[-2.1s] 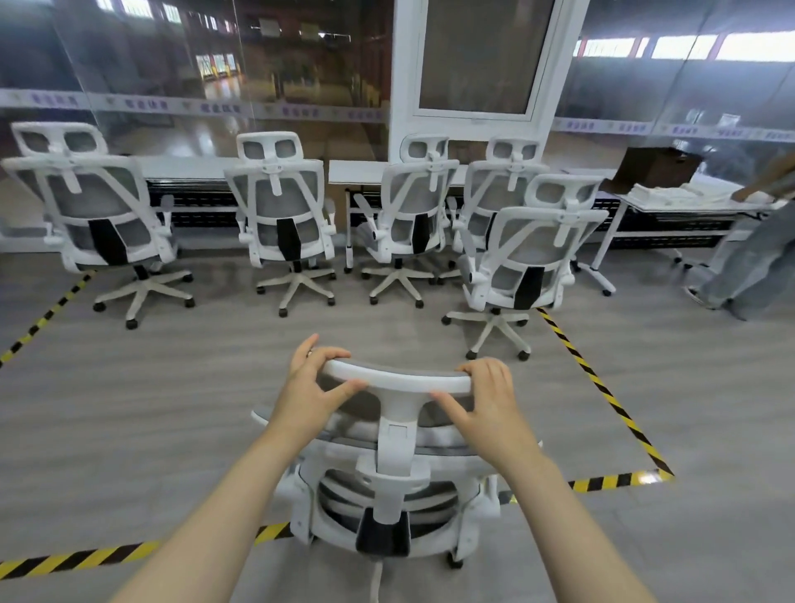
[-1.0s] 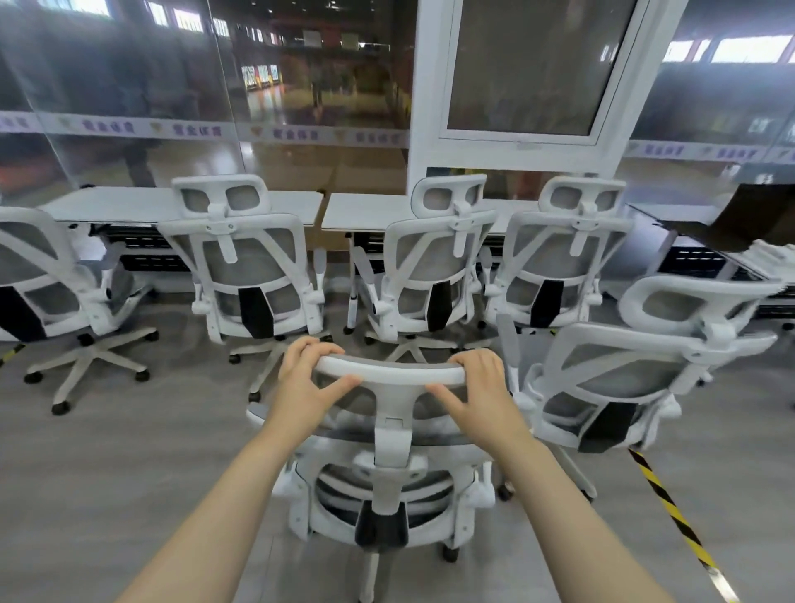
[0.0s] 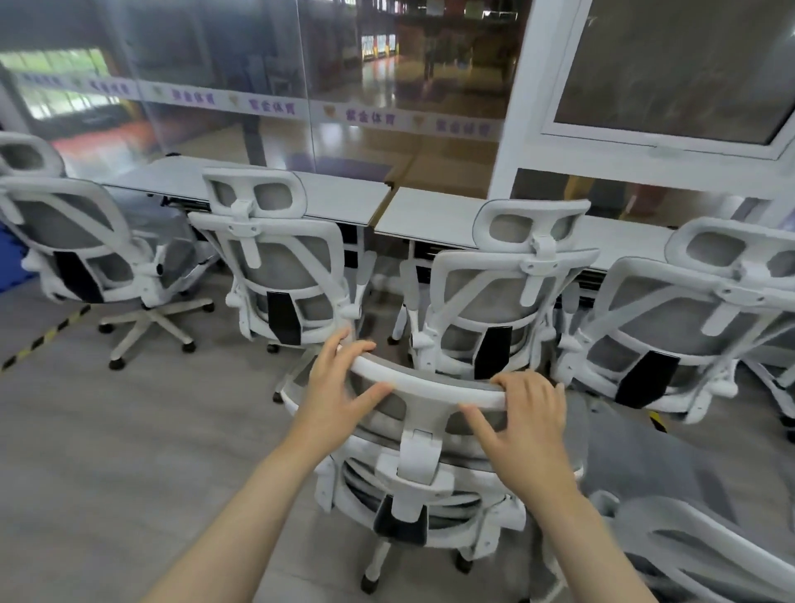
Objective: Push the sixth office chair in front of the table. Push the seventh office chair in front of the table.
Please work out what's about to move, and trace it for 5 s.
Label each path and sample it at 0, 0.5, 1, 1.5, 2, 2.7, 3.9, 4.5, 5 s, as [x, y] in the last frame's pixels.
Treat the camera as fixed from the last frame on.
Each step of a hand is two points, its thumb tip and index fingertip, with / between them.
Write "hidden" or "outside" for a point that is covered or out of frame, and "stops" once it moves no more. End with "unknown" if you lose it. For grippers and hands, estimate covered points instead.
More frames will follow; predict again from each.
white office chair with grey mesh: [416, 460] [447, 455] [302, 482] stops
left hand: [390, 382]/[379, 345] [204, 479]/[196, 444] outside unknown
right hand: [470, 405]/[489, 388] [317, 411]/[324, 362] outside unknown

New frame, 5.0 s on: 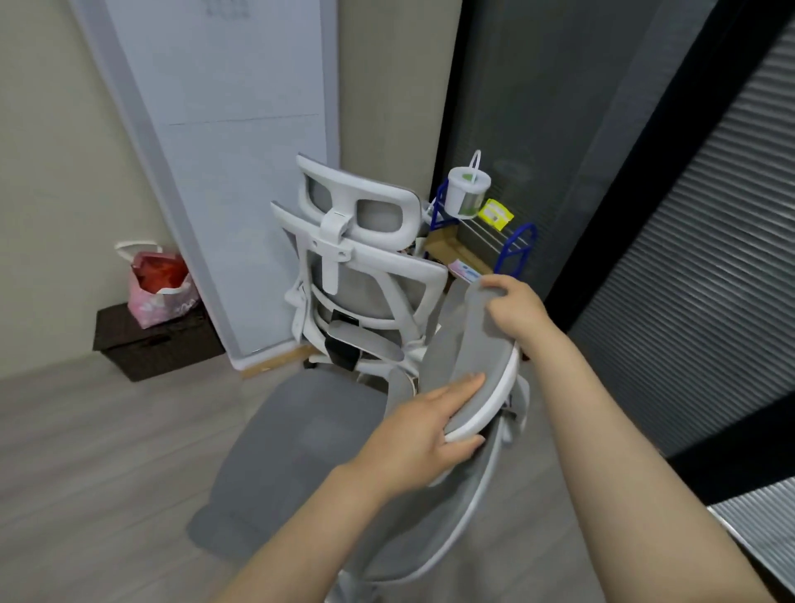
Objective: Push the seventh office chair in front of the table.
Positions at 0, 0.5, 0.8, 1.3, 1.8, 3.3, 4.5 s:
white office chair with grey mesh: [416, 479] [358, 520] [338, 543] outside outside hidden hidden
left hand: [480, 437]/[482, 370] [330, 554]/[374, 481] outside/[342, 537] outside unknown
right hand: [499, 305]/[479, 279] [486, 402]/[487, 360] [447, 497]/[422, 484] outside unknown

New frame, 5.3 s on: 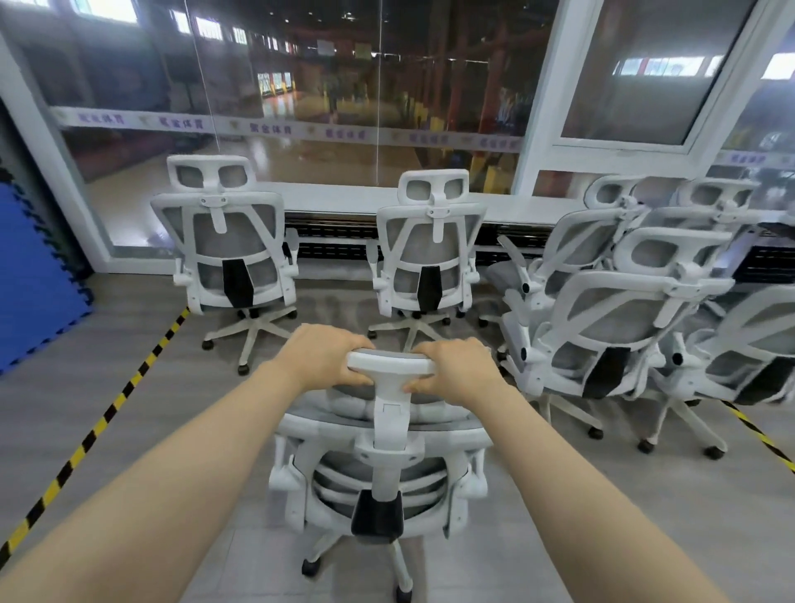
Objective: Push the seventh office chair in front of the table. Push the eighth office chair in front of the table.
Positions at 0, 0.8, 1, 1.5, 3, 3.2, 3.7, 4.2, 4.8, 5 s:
white office chair with grey mesh: [383, 454] [409, 318] stops
left hand: [375, 376]/[375, 351] [265, 380]/[260, 346] [128, 462]/[118, 427] unknown
right hand: [402, 383]/[415, 359] [348, 365]/[343, 334] [245, 408]/[239, 372] outside unknown

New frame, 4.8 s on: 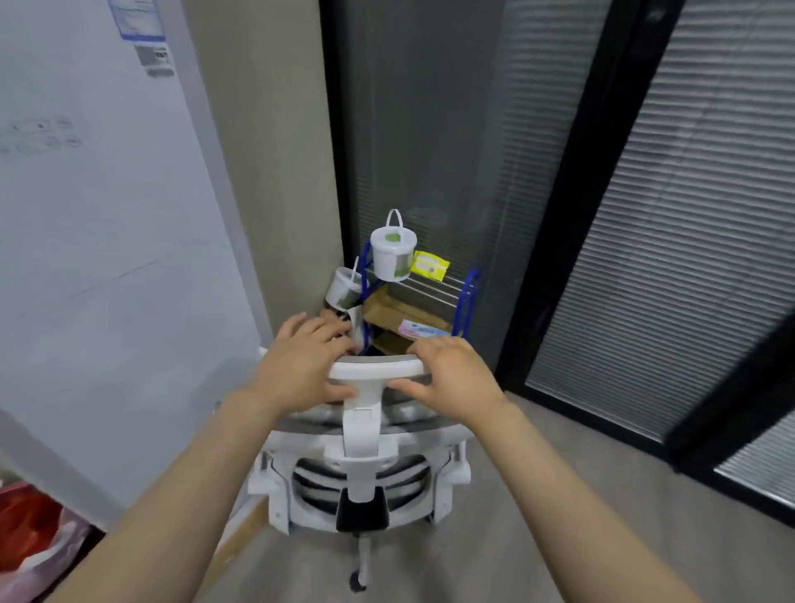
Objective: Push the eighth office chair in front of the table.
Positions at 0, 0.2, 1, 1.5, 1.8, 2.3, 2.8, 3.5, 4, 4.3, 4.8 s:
white office chair with grey mesh: [363, 454] [386, 476] outside outside outside hidden hidden hidden hidden hidden hidden
left hand: [355, 395]/[357, 344] [397, 422]/[399, 381] outside unknown
right hand: [390, 380]/[414, 368] [432, 411]/[448, 386] outside unknown

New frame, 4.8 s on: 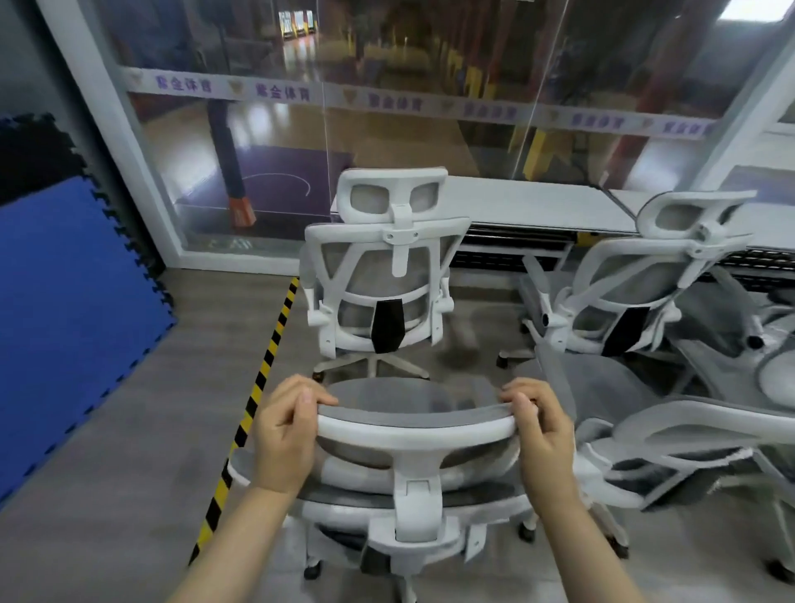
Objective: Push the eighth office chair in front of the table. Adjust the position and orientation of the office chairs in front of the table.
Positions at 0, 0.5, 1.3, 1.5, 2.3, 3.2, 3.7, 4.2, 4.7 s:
white office chair with grey mesh: [404, 497] [399, 464] [396, 457] [397, 454] [386, 418] stops
left hand: [308, 384]/[336, 404] [311, 327]/[330, 344] [314, 335]/[327, 317] [297, 369]/[293, 327] outside [138, 244]/[147, 234] [240, 209]/[255, 205] [314, 235]/[333, 227] [323, 236]/[341, 230]
right hand: [513, 394]/[500, 405] [496, 343]/[484, 356] [482, 335]/[472, 340] [406, 344]/[401, 341] [92, 361]/[109, 343] [220, 232]/[229, 231] [299, 224]/[311, 223] [361, 202]/[396, 203] [386, 200]/[411, 203]

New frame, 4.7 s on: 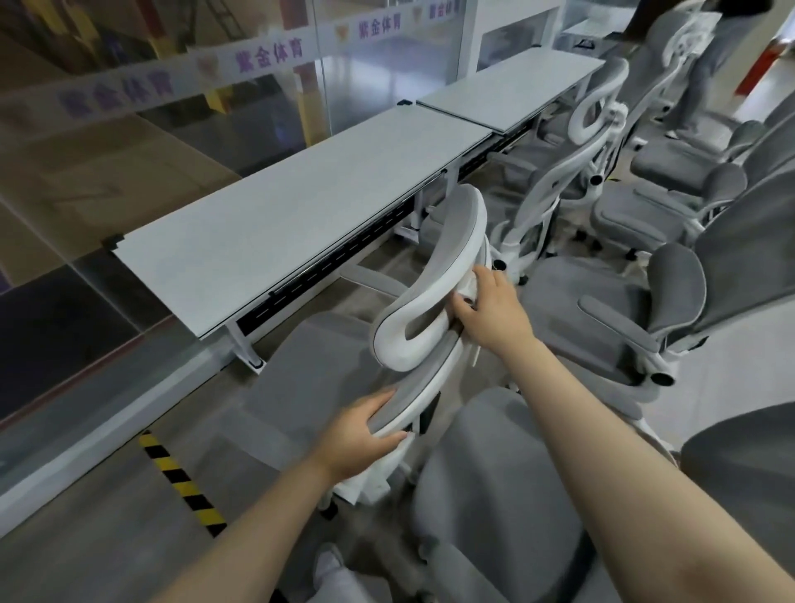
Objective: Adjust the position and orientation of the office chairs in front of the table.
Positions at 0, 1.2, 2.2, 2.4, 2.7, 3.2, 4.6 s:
white office chair with grey mesh: [410, 379] [421, 381] [429, 369] [432, 368] [422, 366] [422, 366] hidden
left hand: [405, 432]/[392, 387] [406, 423]/[404, 377] [407, 406]/[403, 365] [400, 411]/[400, 368] [407, 444]/[422, 399] [447, 561]/[461, 512] outside
right hand: [448, 296]/[471, 272] [485, 303]/[512, 287] [490, 301]/[510, 269] [503, 334]/[523, 295] [514, 439]/[540, 389] outside unknown

